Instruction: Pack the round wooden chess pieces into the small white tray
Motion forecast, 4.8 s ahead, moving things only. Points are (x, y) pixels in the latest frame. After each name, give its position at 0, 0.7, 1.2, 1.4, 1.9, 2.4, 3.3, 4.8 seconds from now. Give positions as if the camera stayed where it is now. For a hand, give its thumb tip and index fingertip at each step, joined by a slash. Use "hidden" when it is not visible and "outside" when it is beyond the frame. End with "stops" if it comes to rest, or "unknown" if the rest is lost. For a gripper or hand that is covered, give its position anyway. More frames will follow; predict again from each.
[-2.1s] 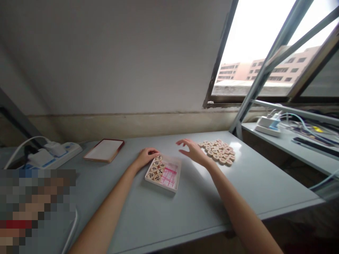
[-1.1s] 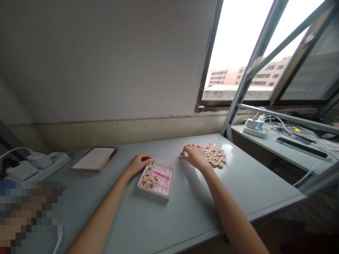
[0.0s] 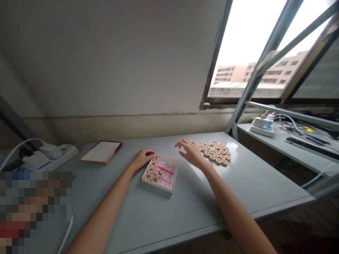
round wooden chess piece: (158, 174) (182, 153) (197, 149) hidden hidden hidden hidden hidden
round wooden chess piece: (155, 180) (155, 180) (155, 180) (155, 180) (159, 181) (162, 174) (195, 157) (198, 151)
right hand: (181, 151)/(176, 148) (182, 154)/(182, 152) (201, 151)/(198, 152) (178, 158)/(174, 156) (163, 185)/(157, 184) (165, 175)/(160, 174) (195, 158)/(195, 156) (197, 152)/(193, 146)

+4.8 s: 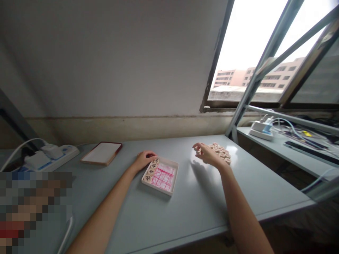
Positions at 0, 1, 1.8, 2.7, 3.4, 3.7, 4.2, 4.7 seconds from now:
small white square tray: (160, 176) (161, 188) (161, 188) (160, 189) (160, 187) (161, 187) (159, 189) (161, 187)
round wooden chess piece: (155, 162) (166, 161) (187, 150) hidden hidden hidden hidden hidden
round wooden chess piece: (153, 167) (153, 167) (153, 167) (158, 172) (197, 152) hidden hidden hidden
round wooden chess piece: (150, 172) (150, 172) (150, 172) (150, 172) (150, 172) (150, 172) (161, 174) (186, 156)
left hand: (156, 157)/(157, 158) (163, 164)/(166, 163) stops
right hand: (197, 154)/(193, 149) (166, 163)/(165, 160) (192, 150)/(186, 149) (159, 177)/(156, 170) (198, 152)/(198, 149) (181, 159)/(179, 157) (156, 180)/(154, 175) (185, 154)/(185, 153)

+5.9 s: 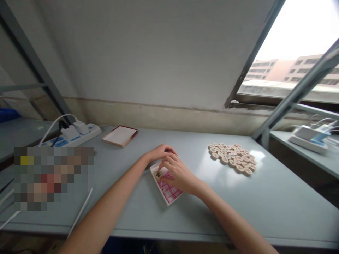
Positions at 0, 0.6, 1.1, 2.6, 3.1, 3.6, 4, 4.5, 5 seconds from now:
small white square tray: (169, 182) (171, 180) (171, 180) (172, 177) (166, 158) (167, 156) stops
folded pink-lined chessboard sheet: (169, 187) (169, 187) (169, 187) (169, 187) (170, 156) (171, 157) (195, 150) (194, 152) (193, 152)
round wooden chess piece: (158, 174) (164, 167) (207, 152) (211, 151) hidden hidden hidden hidden hidden
left hand: (173, 156)/(177, 157) (174, 155)/(177, 156) (175, 155)/(177, 157) (175, 154)/(177, 156) (160, 141)/(162, 142) (161, 141)/(163, 142) (159, 140)/(159, 132) (152, 134)/(152, 130) (152, 135)/(154, 131)
right hand: (160, 179)/(158, 170) (166, 172)/(165, 162) (209, 152)/(210, 151) (214, 157)/(211, 154) (175, 157)/(176, 151) (177, 151)/(177, 152) (200, 144)/(199, 139) (203, 144)/(200, 139) (197, 146)/(198, 146)

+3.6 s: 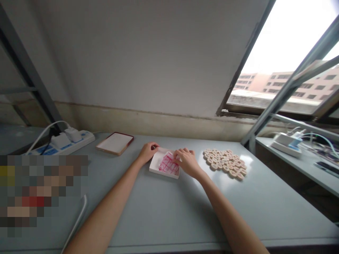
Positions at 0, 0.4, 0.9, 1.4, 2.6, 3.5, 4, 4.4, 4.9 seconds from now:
small white square tray: (165, 164) (164, 162) (164, 162) (164, 162) (164, 162) (164, 162) (165, 161) (165, 163) (172, 179)
folded pink-lined chessboard sheet: (169, 164) (192, 157) (191, 159) (190, 159) (167, 161) (181, 182) stops
round wooden chess piece: hidden hidden hidden hidden hidden hidden (214, 167) (211, 167) (165, 162)
left hand: (158, 149)/(160, 149) (156, 148)/(156, 139) (149, 141)/(150, 137) (150, 142)/(151, 138) (163, 154)/(163, 150) (157, 143)/(160, 139) (159, 148)/(161, 146) (160, 149)/(161, 147) (169, 155)/(167, 162)
right hand: (175, 159)/(175, 159) (197, 151)/(195, 146) (199, 151)/(196, 146) (193, 153)/(195, 153) (174, 158)/(171, 154) (208, 149)/(212, 150) (215, 170)/(215, 165) (209, 168)/(209, 166) (167, 167)/(165, 161)

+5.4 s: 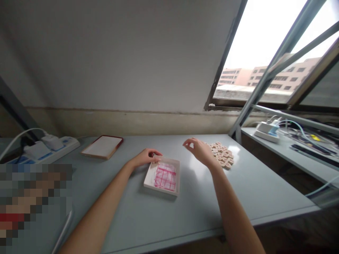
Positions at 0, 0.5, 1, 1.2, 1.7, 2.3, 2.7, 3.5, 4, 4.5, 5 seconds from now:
small white square tray: (163, 176) (163, 176) (163, 176) (162, 176) (164, 181) (165, 179) (167, 182) (160, 168) (161, 169) (160, 168) (159, 170)
round wooden chess piece: hidden (197, 155) (183, 155) (173, 153) (162, 165) (162, 167) (160, 169) (160, 169) (156, 160) stops
round wooden chess piece: hidden hidden hidden hidden hidden (197, 151) (195, 152) (164, 156) stops
round wooden chess piece: hidden hidden hidden hidden hidden hidden hidden hidden (195, 146) (196, 145) (178, 153)
left hand: (160, 160)/(162, 157) (161, 163)/(162, 158) (162, 160)/(162, 158) (161, 158)/(162, 158) (162, 158)/(162, 159) (164, 164)/(161, 163) (162, 163)/(159, 164) (156, 152)/(156, 154) (160, 155)/(161, 153) (163, 159)/(160, 154) (159, 160)/(160, 155)
right hand: (187, 147)/(184, 147) (197, 156)/(198, 154) (184, 154)/(184, 153) (175, 156)/(173, 152) (169, 160)/(169, 156) (198, 152)/(197, 148) (195, 151)/(195, 148) (165, 159)/(164, 157) (170, 155)/(162, 155) (197, 147)/(195, 145) (177, 153)/(176, 149)

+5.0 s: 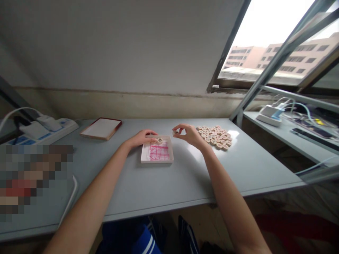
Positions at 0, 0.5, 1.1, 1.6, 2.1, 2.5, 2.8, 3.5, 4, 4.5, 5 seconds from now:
round wooden chess piece: (176, 135) (167, 139) stops
round wooden chess piece: hidden hidden hidden hidden hidden (194, 134) (194, 132) (154, 144) (150, 146) stops
left hand: (157, 141)/(158, 137) (157, 141)/(158, 137) (157, 141)/(158, 138) (159, 138)/(159, 138) (161, 139)/(159, 131) (164, 139)/(160, 132) (155, 125)/(157, 128) (158, 136)/(161, 135) stops
right hand: (175, 135)/(174, 131) (164, 142)/(164, 139) (165, 139)/(165, 138) (167, 138)/(166, 137) (173, 131)/(173, 132) (195, 131)/(198, 125) (194, 131)/(193, 130) (155, 147)/(153, 143) (153, 150)/(154, 148) (157, 144)/(157, 144) (202, 136)/(197, 134)

